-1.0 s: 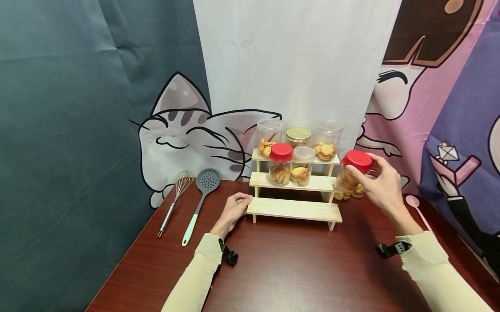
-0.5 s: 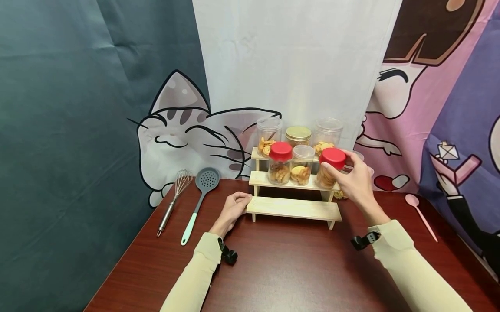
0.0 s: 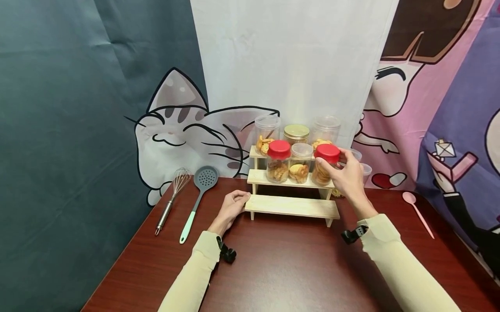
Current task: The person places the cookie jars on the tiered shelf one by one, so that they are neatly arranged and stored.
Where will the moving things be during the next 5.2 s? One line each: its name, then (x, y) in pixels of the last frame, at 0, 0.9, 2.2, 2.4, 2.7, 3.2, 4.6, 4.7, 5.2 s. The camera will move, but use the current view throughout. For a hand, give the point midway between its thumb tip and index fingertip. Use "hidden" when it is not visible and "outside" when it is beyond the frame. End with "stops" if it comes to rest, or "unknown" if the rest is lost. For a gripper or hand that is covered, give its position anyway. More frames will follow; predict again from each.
tall clear cookie jar: (348, 170) (348, 170) (346, 172) (349, 174) (355, 177) (352, 182) (290, 184) stops
right hand: (327, 154) (344, 154) (354, 156) (356, 157) (364, 161) (361, 164) (293, 165) (293, 166) (296, 169)

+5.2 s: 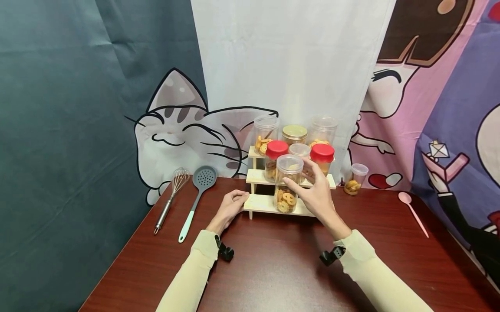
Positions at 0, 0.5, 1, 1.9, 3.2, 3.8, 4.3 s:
small clear cookie jar: (355, 179) (355, 179) (355, 179) (355, 179) (352, 189) (320, 193) (311, 191)
right hand: (293, 168) (329, 157) (368, 151) (362, 169) (355, 178) (322, 183) (312, 182)

